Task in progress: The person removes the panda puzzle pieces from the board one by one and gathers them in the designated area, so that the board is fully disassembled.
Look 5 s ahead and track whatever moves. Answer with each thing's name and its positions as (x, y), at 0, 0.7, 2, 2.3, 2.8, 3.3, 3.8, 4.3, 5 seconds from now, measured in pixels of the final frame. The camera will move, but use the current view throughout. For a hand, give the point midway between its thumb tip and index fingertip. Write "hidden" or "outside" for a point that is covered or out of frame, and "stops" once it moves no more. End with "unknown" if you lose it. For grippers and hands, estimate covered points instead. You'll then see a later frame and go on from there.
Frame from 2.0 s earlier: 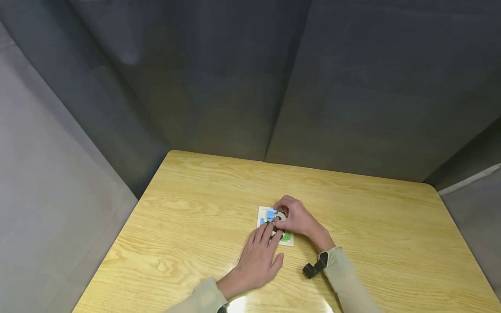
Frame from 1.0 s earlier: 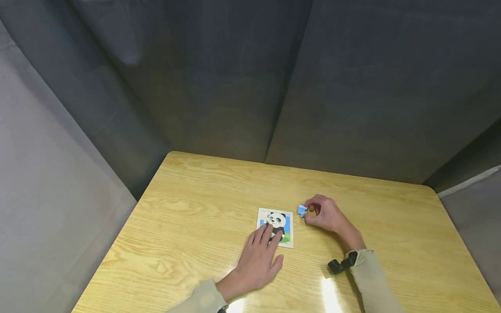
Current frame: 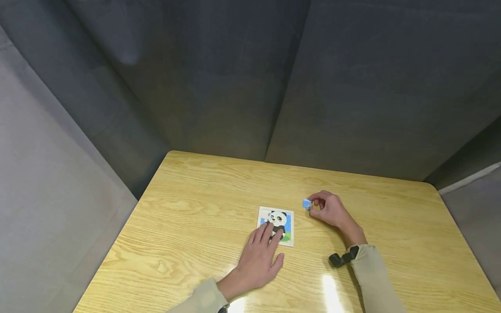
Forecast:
right hand: (315, 204) (316, 203) (293, 214) (287, 215) (284, 214) stops

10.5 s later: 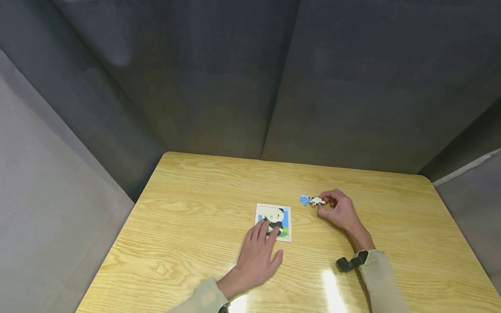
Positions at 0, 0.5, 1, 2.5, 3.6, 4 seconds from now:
right hand: (326, 202) (327, 201) (327, 201) (292, 215) stops

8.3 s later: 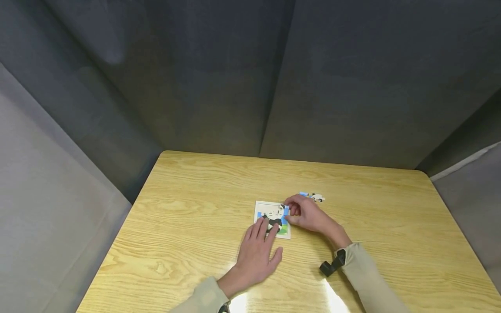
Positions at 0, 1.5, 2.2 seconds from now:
blue puzzle piece with black panda ear: (284, 210) (324, 201) (331, 200)
right hand: (291, 210) (330, 200) (337, 200)

